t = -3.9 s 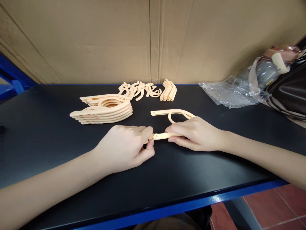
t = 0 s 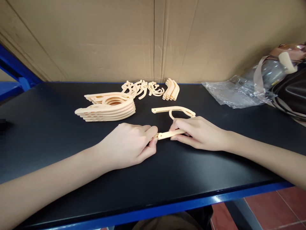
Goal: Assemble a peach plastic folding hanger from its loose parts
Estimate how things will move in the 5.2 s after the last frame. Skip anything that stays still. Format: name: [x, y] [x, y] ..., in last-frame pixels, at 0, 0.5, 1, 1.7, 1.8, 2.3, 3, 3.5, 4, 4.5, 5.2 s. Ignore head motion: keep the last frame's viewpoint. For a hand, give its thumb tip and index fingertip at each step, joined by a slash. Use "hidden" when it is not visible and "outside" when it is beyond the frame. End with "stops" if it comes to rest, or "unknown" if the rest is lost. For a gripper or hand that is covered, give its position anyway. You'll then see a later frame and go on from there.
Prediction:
peach hanger body with hook: [186, 120] [186, 120] [186, 120] [186, 120] [186, 120] [187, 120] [185, 125] [182, 125] [187, 134] [187, 134] [185, 132]
peach hanger folding arm: [155, 136] [155, 137] [154, 137] [155, 136] [155, 136] [155, 136] [155, 137] [154, 141] [153, 130] [167, 143] [169, 136]
left hand: [152, 138]/[146, 145] [152, 138]/[146, 145] [152, 139]/[146, 145] [152, 139]/[147, 145] [152, 138]/[146, 145] [154, 138]/[146, 145] [162, 136]/[148, 139] [155, 139]/[151, 144] [155, 152]/[166, 150] [154, 153]/[166, 154] [161, 148]/[165, 146]
right hand: [173, 138]/[175, 135] [173, 138]/[174, 135] [172, 138]/[173, 135] [172, 138]/[173, 135] [172, 137]/[172, 134] [173, 138]/[175, 135] [174, 140]/[176, 138] [174, 141]/[177, 137] [172, 137]/[172, 132] [173, 136]/[166, 127] [174, 131]/[179, 132]

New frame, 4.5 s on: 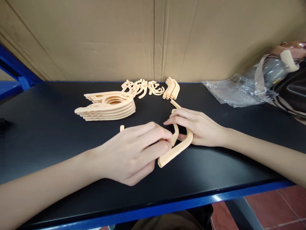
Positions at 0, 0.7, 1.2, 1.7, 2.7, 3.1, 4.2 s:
peach hanger body with hook: [187, 133] [185, 131] [184, 129] [182, 129] [184, 127] [183, 130] [183, 130]
peach hanger folding arm: [168, 142] [169, 135] [163, 131] [161, 127] [162, 127] hidden hidden
left hand: [154, 152]/[166, 154] [161, 147]/[165, 146] [160, 139]/[161, 137] [158, 134]/[157, 133] [159, 133]/[161, 130] stops
right hand: [173, 136]/[167, 126] [174, 130]/[180, 132] [174, 129]/[186, 133] [174, 134]/[176, 133] [171, 136]/[170, 126] [174, 137]/[174, 135] [173, 138]/[168, 135]

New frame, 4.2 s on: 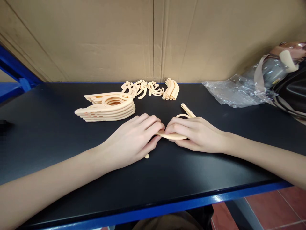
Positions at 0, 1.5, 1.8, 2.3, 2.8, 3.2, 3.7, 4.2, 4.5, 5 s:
peach hanger body with hook: [182, 131] [181, 128] [184, 124] [184, 122] [183, 128] [182, 128] [182, 130] [181, 129] [183, 126] [181, 121]
peach hanger folding arm: [147, 156] [147, 156] [147, 156] [147, 156] [147, 156] [147, 156] [147, 152] [153, 144] [153, 144] [154, 157]
left hand: [159, 135]/[161, 133] [156, 132]/[158, 128] [160, 136]/[161, 136] [161, 137]/[160, 138] [158, 135]/[159, 138] [157, 134]/[159, 135] [156, 132]/[159, 133] [157, 128]/[160, 133] [157, 129]/[161, 134] [160, 133]/[161, 135]
right hand: [172, 138]/[167, 136] [175, 136]/[166, 130] [172, 141]/[167, 140] [170, 157]/[163, 149] [170, 171]/[158, 162] [168, 171]/[153, 158] [170, 209]/[145, 175] [165, 188]/[152, 162] [165, 159]/[157, 150] [173, 144]/[170, 146]

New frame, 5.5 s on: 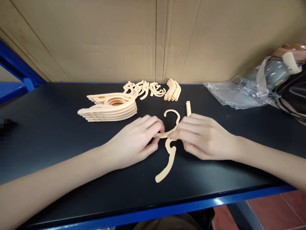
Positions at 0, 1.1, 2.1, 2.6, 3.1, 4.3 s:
peach hanger body with hook: [176, 126] [170, 148] [164, 149] stops
peach hanger folding arm: [170, 160] [193, 115] [180, 124] [178, 124] stops
right hand: [179, 140]/[172, 140] [198, 115]/[194, 116] [178, 127]/[179, 126] [180, 125]/[179, 125] [179, 124]/[178, 125] [182, 126]/[178, 127]

